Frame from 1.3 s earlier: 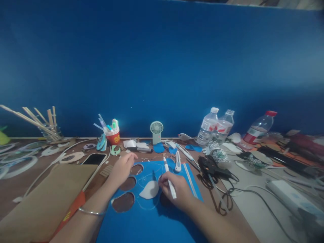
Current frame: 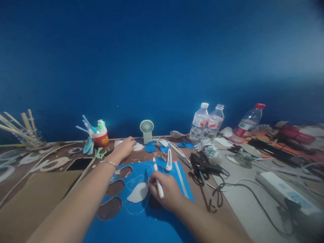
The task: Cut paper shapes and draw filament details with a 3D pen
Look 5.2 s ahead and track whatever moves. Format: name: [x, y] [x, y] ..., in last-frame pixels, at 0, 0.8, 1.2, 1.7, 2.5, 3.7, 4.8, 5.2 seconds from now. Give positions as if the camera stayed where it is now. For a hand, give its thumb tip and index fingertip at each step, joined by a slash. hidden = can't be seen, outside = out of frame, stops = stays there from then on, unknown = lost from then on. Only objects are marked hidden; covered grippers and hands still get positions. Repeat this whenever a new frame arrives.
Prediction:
white marker pen: [158, 182] [168, 170] [173, 166] [171, 167] [169, 168] [167, 173] [168, 176] [170, 172]
white paper petal: [138, 193] [138, 193] [140, 191] [131, 172] hidden hidden hidden hidden
white paper petal: [119, 144] [149, 174] [152, 169] [148, 172] [141, 179] stops
left hand: [134, 147]/[136, 145] [149, 182]/[149, 167] [144, 194]/[144, 168] [133, 168]/[135, 163] [142, 188]/[146, 175] [145, 187]/[148, 177] stops
right hand: [152, 186]/[149, 186] [157, 172]/[161, 171] [163, 166]/[168, 166] [159, 170]/[167, 168] [169, 163]/[163, 164] [159, 170]/[162, 178] [160, 176]/[164, 182] [163, 168]/[166, 175]

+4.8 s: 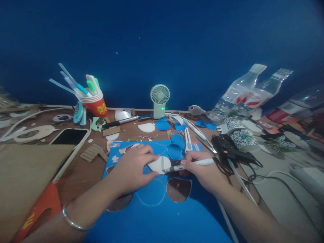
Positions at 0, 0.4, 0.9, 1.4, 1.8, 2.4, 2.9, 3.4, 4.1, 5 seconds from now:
white marker pen: [192, 164] [195, 158] [191, 158] [192, 161] [193, 162] [193, 164] [196, 158] [192, 158] [192, 163] [194, 159]
right hand: [180, 162]/[188, 170] [185, 152]/[190, 163] [182, 153]/[186, 162] [182, 155]/[188, 165] [182, 157]/[190, 168] [182, 160]/[191, 170] [187, 151]/[192, 162] [183, 153]/[188, 164] [183, 158]/[192, 167] [185, 153]/[192, 164]

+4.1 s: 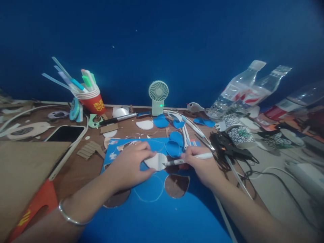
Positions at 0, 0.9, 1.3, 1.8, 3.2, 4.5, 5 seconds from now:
right hand: [180, 155]/[190, 164] [183, 150]/[190, 161] [183, 154]/[190, 163] [185, 154]/[193, 163] [184, 153]/[192, 163] [180, 156]/[189, 164] [184, 148]/[190, 159]

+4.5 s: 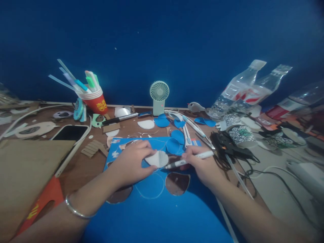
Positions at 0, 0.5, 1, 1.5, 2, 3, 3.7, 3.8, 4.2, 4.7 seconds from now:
white marker pen: [190, 159] [192, 153] [192, 153] [192, 155] [191, 159] [192, 159] [190, 158] [190, 158] [190, 157] [189, 153]
white paper petal: [157, 159] [161, 161] [161, 161] [161, 162] [161, 162] [164, 164] stops
right hand: [181, 154]/[189, 162] [184, 146]/[190, 157] [183, 148]/[189, 159] [181, 149]/[187, 159] [179, 153]/[186, 163] [181, 155]/[189, 164] [180, 154]/[189, 163] [180, 154]/[188, 163] [179, 152]/[186, 161] [182, 148]/[186, 158]

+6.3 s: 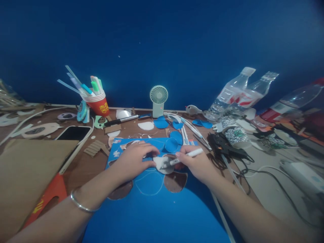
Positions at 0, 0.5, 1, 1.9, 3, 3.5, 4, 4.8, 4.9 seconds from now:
white marker pen: [185, 157] [188, 153] [187, 157] [187, 154] [186, 154] [185, 156] [187, 157] [193, 152] [194, 152]
left hand: [157, 163]/[158, 156] [157, 164]/[157, 157] [157, 164]/[157, 158] [158, 164]/[158, 157] [160, 166]/[158, 159] [159, 165]/[158, 160] [158, 161]/[156, 162] [166, 186]/[166, 153] [167, 182]/[167, 153]
right hand: [175, 154]/[183, 162] [181, 147]/[185, 157] [176, 153]/[183, 162] [179, 148]/[184, 159] [177, 148]/[184, 157] [175, 152]/[181, 161] [176, 155]/[184, 163] [187, 147]/[192, 154] [188, 146]/[193, 153]

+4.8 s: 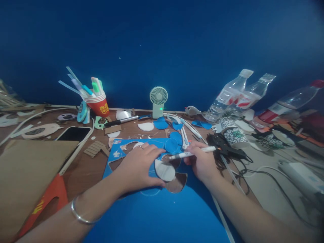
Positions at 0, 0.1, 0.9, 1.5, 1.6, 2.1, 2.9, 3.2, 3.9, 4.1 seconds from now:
white marker pen: [193, 153] [193, 153] [194, 152] [190, 154] [188, 154] [189, 153] [187, 154] [188, 153] [186, 152] [184, 152]
white paper petal: [165, 171] [164, 170] [161, 167] [156, 159] [156, 159] stops
left hand: [165, 186]/[166, 153] [167, 183]/[167, 154] [159, 176]/[168, 150] [158, 165]/[159, 146] stops
right hand: [186, 147]/[192, 154] [187, 146]/[193, 154] [189, 145]/[192, 153] [184, 148]/[189, 158] [182, 148]/[187, 159] [184, 147]/[187, 157] [182, 147]/[185, 157] [181, 146]/[184, 157] [179, 145]/[183, 156] [178, 146]/[182, 156]

